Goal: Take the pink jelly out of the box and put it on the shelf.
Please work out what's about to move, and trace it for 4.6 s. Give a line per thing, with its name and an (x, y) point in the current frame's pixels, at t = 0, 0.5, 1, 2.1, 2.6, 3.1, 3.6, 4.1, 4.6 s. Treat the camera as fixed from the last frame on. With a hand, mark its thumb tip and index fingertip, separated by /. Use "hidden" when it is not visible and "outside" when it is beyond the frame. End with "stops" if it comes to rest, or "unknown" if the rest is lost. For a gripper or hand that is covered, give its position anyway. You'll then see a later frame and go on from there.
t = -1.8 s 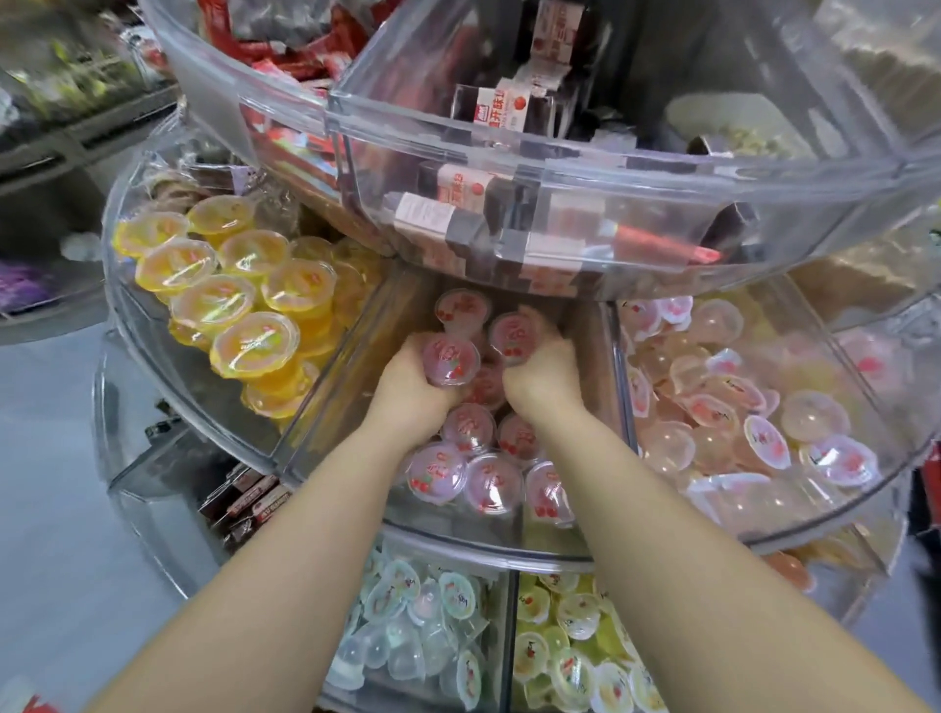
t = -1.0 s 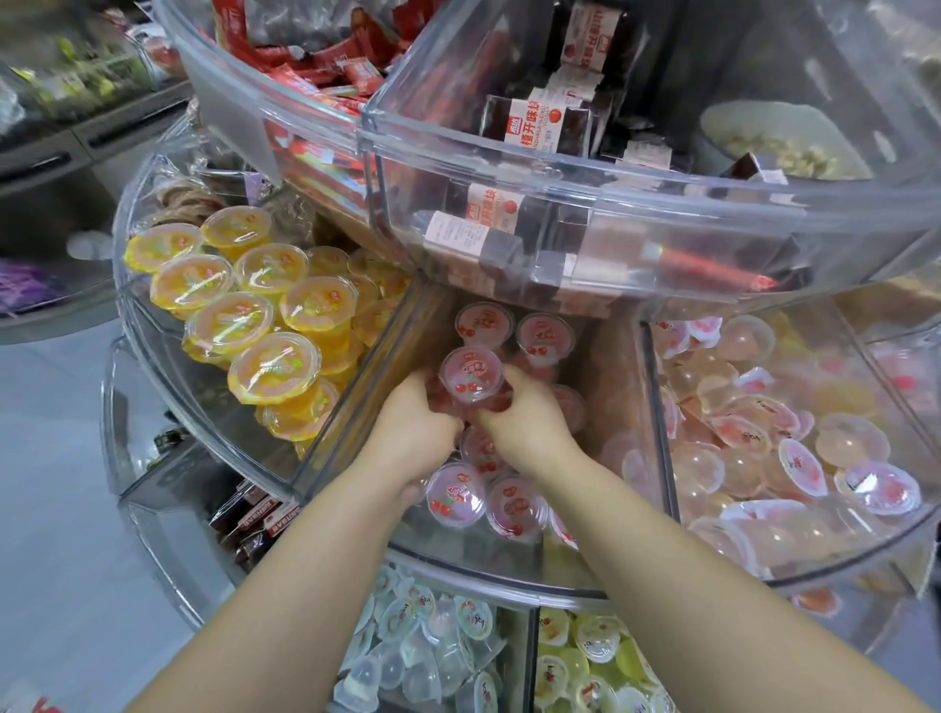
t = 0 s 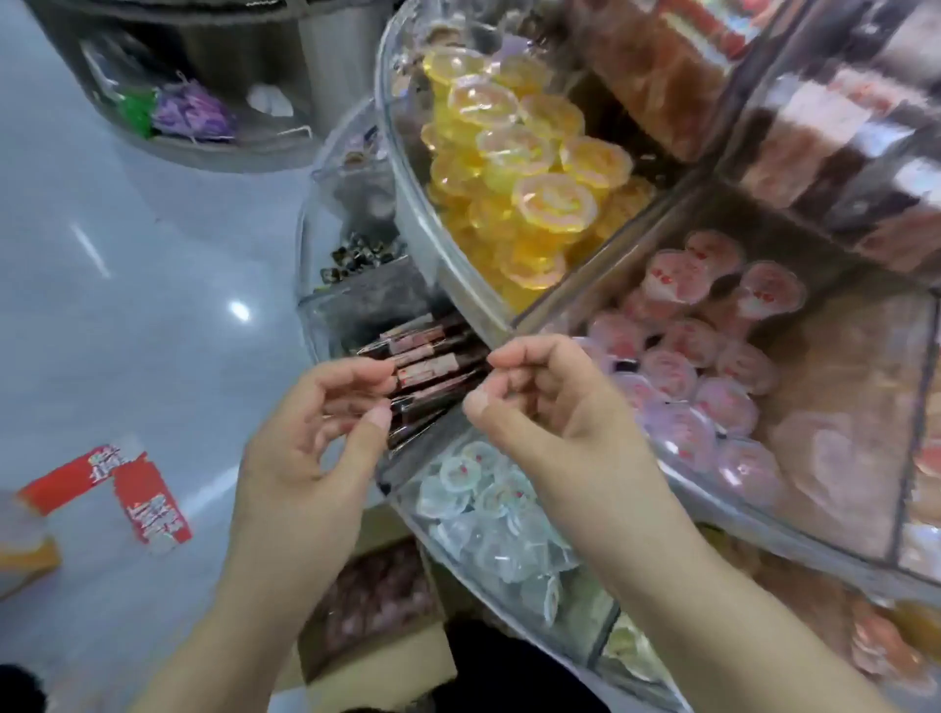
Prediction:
pink jelly cup: hidden hidden hidden (209, 610) (597, 447) (690, 328) (672, 322) (761, 340) (765, 347)
pink jelly cup: hidden hidden hidden (286, 605) (809, 547) (747, 320) (726, 311) (738, 302) (738, 302)
left hand: (390, 409)/(407, 373) (295, 654)/(300, 635) (365, 602)/(352, 600) (264, 617)/(229, 583) (638, 514)/(637, 419) (688, 375)/(708, 321) (682, 367)/(687, 312) (784, 393)/(786, 320) (707, 343)/(728, 306)
right hand: (456, 400)/(481, 369) (353, 651)/(361, 636) (375, 592)/(371, 563) (273, 634)/(298, 578) (661, 539)/(743, 446) (693, 330)/(742, 321) (688, 316)/(708, 315) (715, 377)/(741, 333) (733, 367)/(745, 357)

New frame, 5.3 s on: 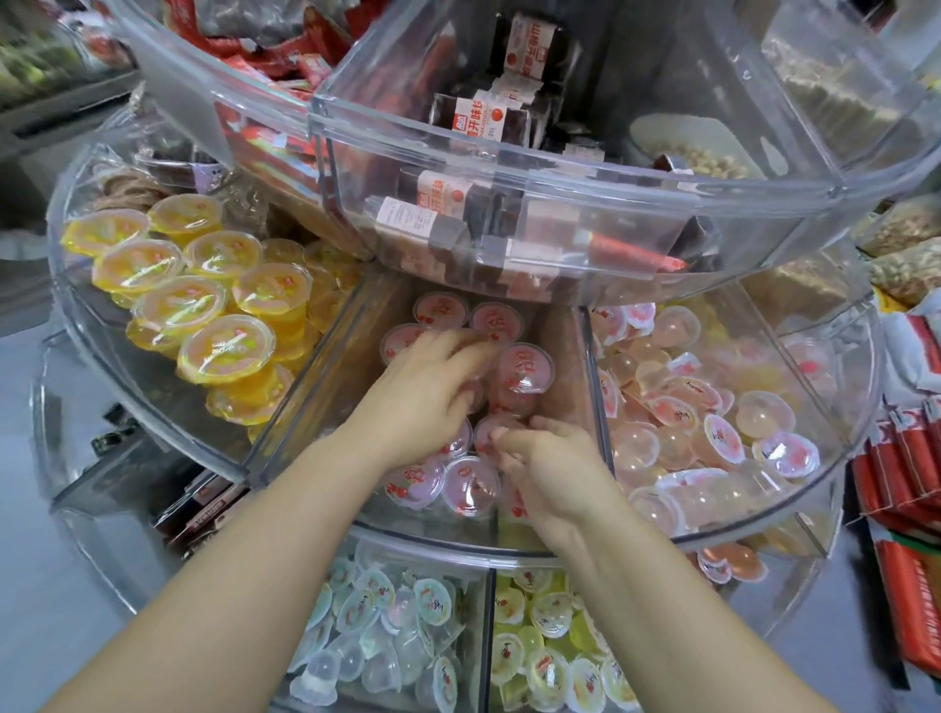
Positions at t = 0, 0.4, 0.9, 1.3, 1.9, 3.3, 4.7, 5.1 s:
pink jelly cup: hidden hidden hidden hidden outside (392, 417) (393, 385) (393, 385)
pink jelly cup: hidden hidden hidden hidden outside (466, 426) (454, 398) (454, 398)
left hand: (468, 382)/(501, 332) outside/(41, 705) outside outside outside (389, 442)/(387, 371) (381, 433)/(347, 360) outside
right hand: (491, 437)/(495, 414) (147, 695)/(109, 704) outside outside outside (448, 469)/(462, 380) (458, 467)/(480, 424) outside

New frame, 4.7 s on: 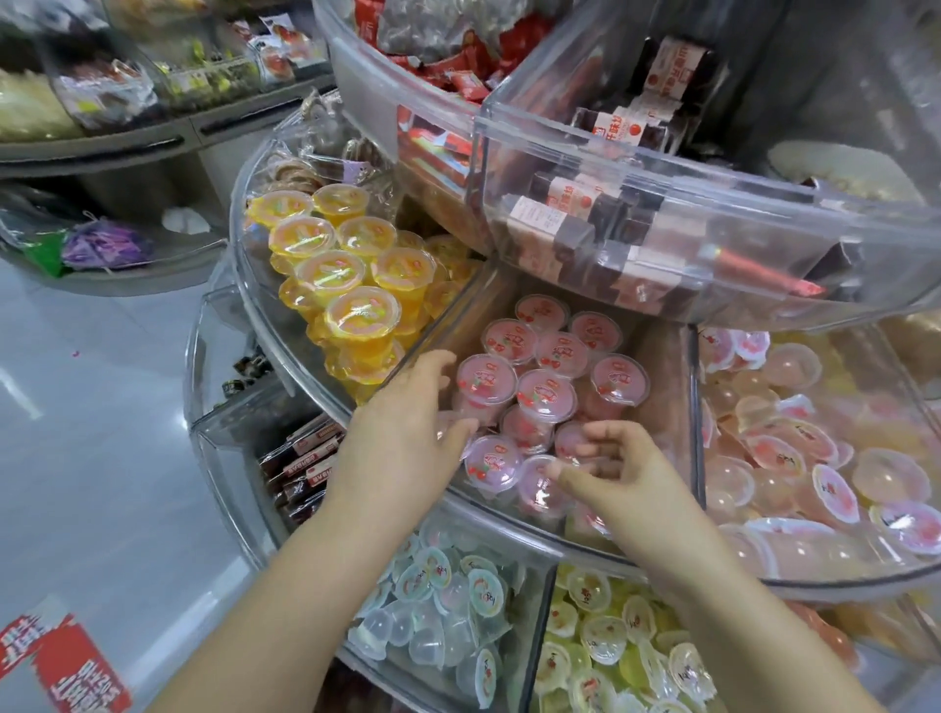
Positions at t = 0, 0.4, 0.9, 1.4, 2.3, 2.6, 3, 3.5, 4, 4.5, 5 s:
pink jelly cup: hidden hidden hidden hidden outside outside outside (367, 481) (499, 414) (466, 419) (459, 423)
pink jelly cup: hidden hidden hidden hidden (357, 693) outside outside (519, 559) (597, 425) stops
left hand: (477, 411)/(458, 340) (158, 675)/(143, 661) outside outside (345, 711)/outside outside outside (405, 526)/(372, 439) (501, 451)/(513, 386) (471, 453)/(475, 381) (470, 468)/(451, 390)
right hand: (543, 457)/(569, 423) outside outside/(351, 710) outside/(363, 706) (364, 712)/(368, 684) outside outside (447, 578)/(515, 494) (591, 445)/(617, 407) (570, 437)/(608, 425) (567, 474)/(575, 454)

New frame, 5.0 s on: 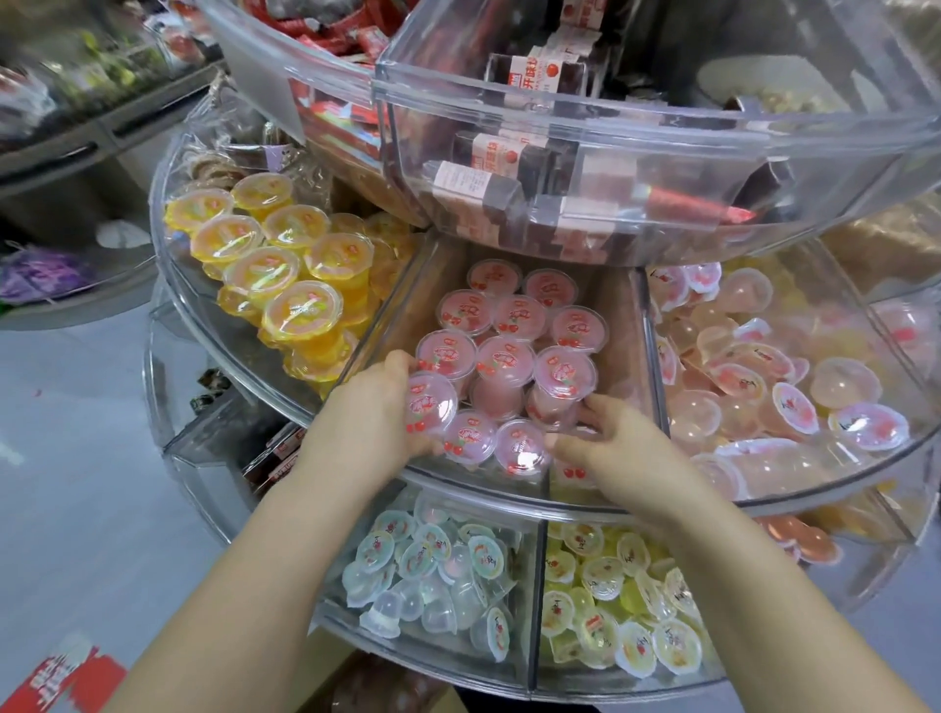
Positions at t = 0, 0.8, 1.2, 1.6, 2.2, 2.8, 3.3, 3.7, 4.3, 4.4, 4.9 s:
pink jelly cup: (426, 403) (418, 400) (415, 404) (404, 400) stops
pink jelly cup: hidden hidden hidden hidden hidden outside outside outside (463, 408) (468, 422) (465, 414)
pink jelly cup: hidden hidden hidden hidden hidden (385, 688) outside (313, 673) (557, 426) (542, 428) (532, 421)
left hand: (443, 444)/(413, 371) (425, 419)/(425, 377) (426, 434)/(420, 361) (207, 550)/(212, 534) outside outside outside outside/(183, 657) (472, 445)/(472, 374) (481, 455)/(484, 385) (452, 445)/(473, 399)
right hand: (538, 435)/(543, 413) (506, 406)/(494, 389) (498, 395)/(492, 348) (253, 578)/(220, 584) (387, 712)/outside (385, 710)/(381, 679) outside outside/(273, 641) (553, 463)/(541, 388) (534, 460)/(528, 386) (535, 463)/(524, 414)

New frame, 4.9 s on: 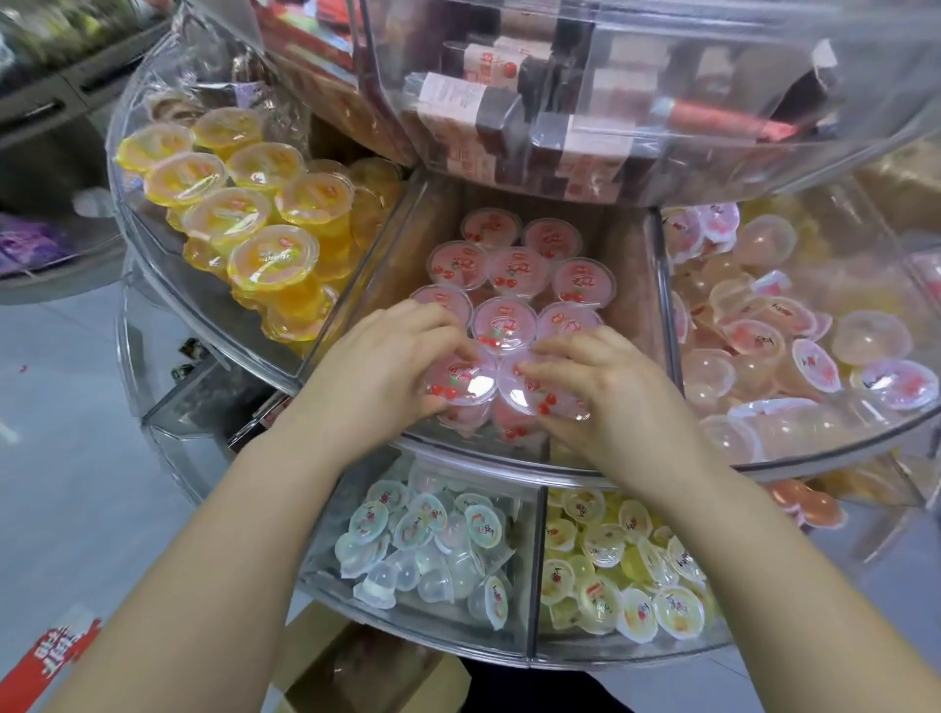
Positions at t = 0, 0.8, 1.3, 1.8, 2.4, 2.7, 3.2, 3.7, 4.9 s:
pink jelly cup: (460, 375) (479, 376) (469, 364) stops
pink jelly cup: hidden hidden hidden hidden hidden hidden outside outside (480, 376)
pink jelly cup: hidden hidden hidden hidden hidden hidden (349, 686) outside (608, 390)
left hand: (447, 408)/(469, 358) (517, 405)/(524, 381) (464, 404)/(485, 362) (211, 622)/(207, 616) (361, 680)/(348, 687) (339, 651)/(340, 654) outside/(304, 708) outside/(129, 682) (525, 417)/(490, 345)
right hand: (537, 426)/(525, 374) (571, 414)/(566, 392) (556, 425)/(562, 381) (231, 678)/(230, 655) (399, 660)/(401, 640) (405, 642)/(402, 631) (349, 688)/(336, 665) outside/(166, 703) (618, 431)/(600, 385)

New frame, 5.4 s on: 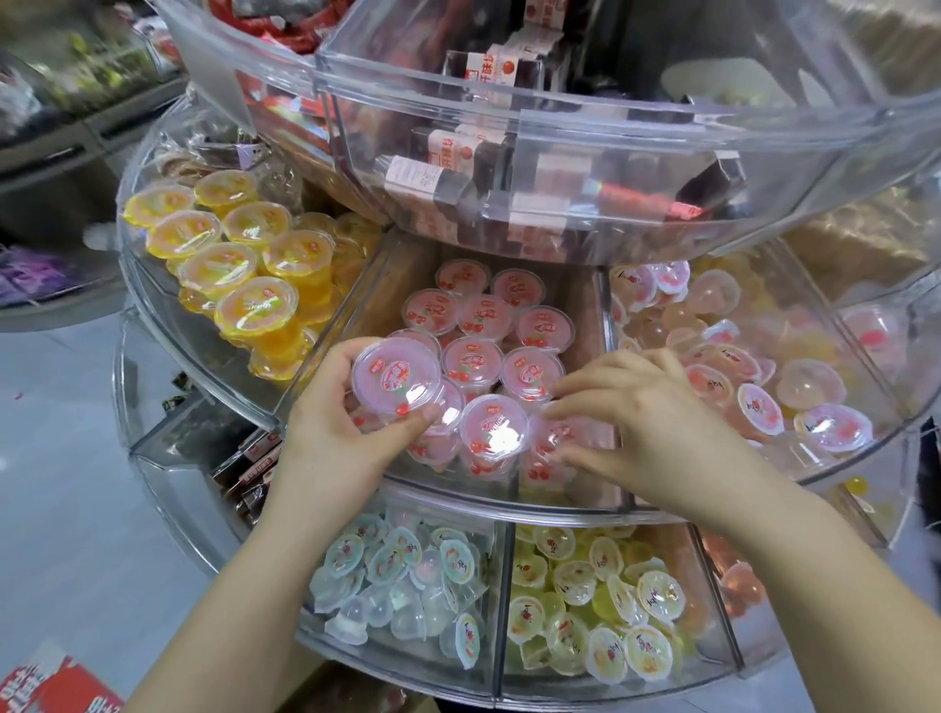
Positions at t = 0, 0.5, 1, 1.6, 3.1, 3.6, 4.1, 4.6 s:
pink jelly cup: (396, 376) (410, 306) (405, 312) (403, 309) (403, 309) (403, 309) (403, 309) hidden
pink jelly cup: hidden hidden hidden hidden outside outside (308, 460) (461, 315)
pink jelly cup: hidden hidden hidden hidden (369, 694) outside (473, 466) (548, 337)
left hand: (447, 410)/(410, 347) (426, 329)/(384, 273) (433, 337)/(383, 292) (367, 402)/(328, 326) (335, 711)/(324, 711) outside (385, 500)/(331, 413) (488, 354)/(475, 273)
right hand: (546, 460)/(541, 420) (470, 373)/(458, 351) (465, 387)/(454, 362) (424, 387)/(410, 361) outside/(366, 693) outside (436, 517)/(442, 416) (527, 369)/(537, 296)

